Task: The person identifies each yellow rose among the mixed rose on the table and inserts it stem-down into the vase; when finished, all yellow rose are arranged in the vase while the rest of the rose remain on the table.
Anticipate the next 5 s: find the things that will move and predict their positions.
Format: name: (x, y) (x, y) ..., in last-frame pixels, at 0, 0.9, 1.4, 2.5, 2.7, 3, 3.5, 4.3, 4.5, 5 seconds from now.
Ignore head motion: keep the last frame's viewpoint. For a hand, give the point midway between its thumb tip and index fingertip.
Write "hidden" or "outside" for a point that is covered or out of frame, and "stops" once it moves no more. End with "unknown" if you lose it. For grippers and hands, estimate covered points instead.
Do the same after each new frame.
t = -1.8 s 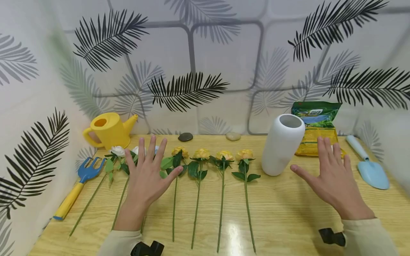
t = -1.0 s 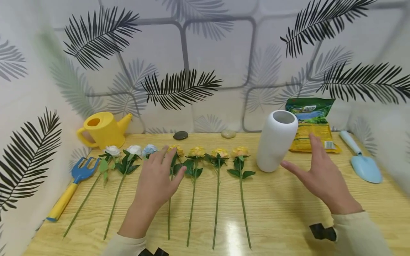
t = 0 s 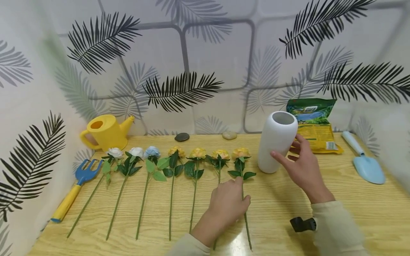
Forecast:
yellow rose: (242, 174) (240, 173) (242, 175) (240, 126) (246, 112) (259, 82) (278, 52) (288, 34) stops
left hand: (243, 186) (241, 185) (237, 182) (241, 144) (247, 130) (258, 103) (274, 78) (284, 64) stops

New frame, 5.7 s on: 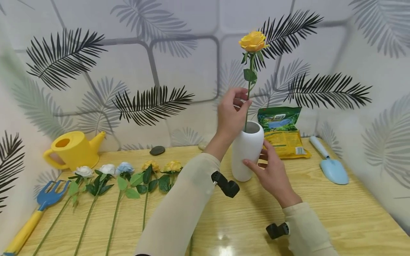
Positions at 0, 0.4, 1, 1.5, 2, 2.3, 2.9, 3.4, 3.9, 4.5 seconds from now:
yellow rose: (250, 75) (248, 84) (248, 89) (249, 92) (246, 95) (246, 95) (245, 96) (245, 97) (245, 101) (249, 109)
left hand: (247, 98) (245, 105) (244, 109) (244, 113) (243, 115) stops

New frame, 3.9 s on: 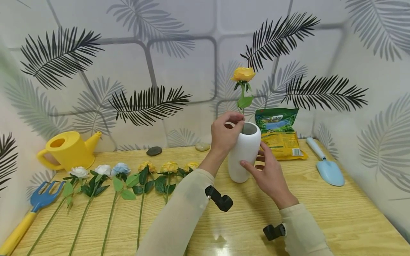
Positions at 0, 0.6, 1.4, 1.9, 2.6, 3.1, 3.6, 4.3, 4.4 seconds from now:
yellow rose: (243, 102) (246, 110) (247, 113) (247, 113) (247, 115) (247, 115) stops

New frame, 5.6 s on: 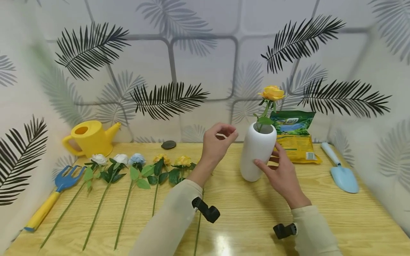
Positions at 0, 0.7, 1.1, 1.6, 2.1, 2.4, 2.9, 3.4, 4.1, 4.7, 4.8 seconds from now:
yellow rose: (199, 229) (199, 229) (199, 229) (199, 229) (199, 229) (205, 180) (206, 179) (213, 184) (218, 182) (221, 167) (221, 164)
left hand: (235, 131) (213, 162) (206, 178) (207, 185) (207, 188) (207, 189) (208, 190) (209, 189) (212, 189) (215, 178) (216, 176)

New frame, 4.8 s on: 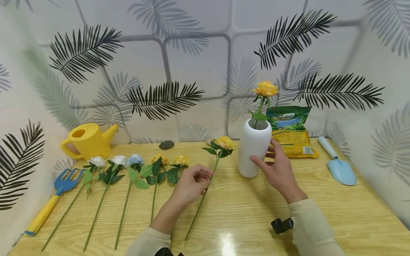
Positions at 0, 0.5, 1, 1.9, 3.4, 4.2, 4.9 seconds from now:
yellow rose: (217, 161) (223, 141) (229, 114) (234, 76) (233, 47) (242, 72) (236, 88)
left hand: (213, 174) (220, 155) (229, 132) (237, 97) (240, 72) (245, 92) (243, 106)

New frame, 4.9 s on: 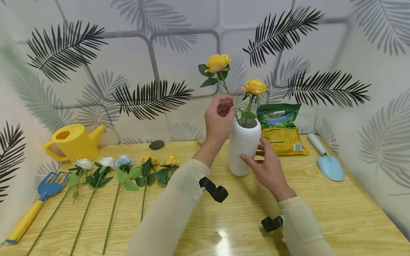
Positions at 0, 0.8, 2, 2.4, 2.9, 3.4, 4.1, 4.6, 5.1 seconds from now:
yellow rose: (226, 87) (226, 88) (234, 96) (241, 112) (241, 112) (241, 115) (239, 117) stops
left hand: (232, 105) (233, 106) (236, 112) (236, 112) (238, 114) (237, 119) (237, 125) (235, 129) (229, 140)

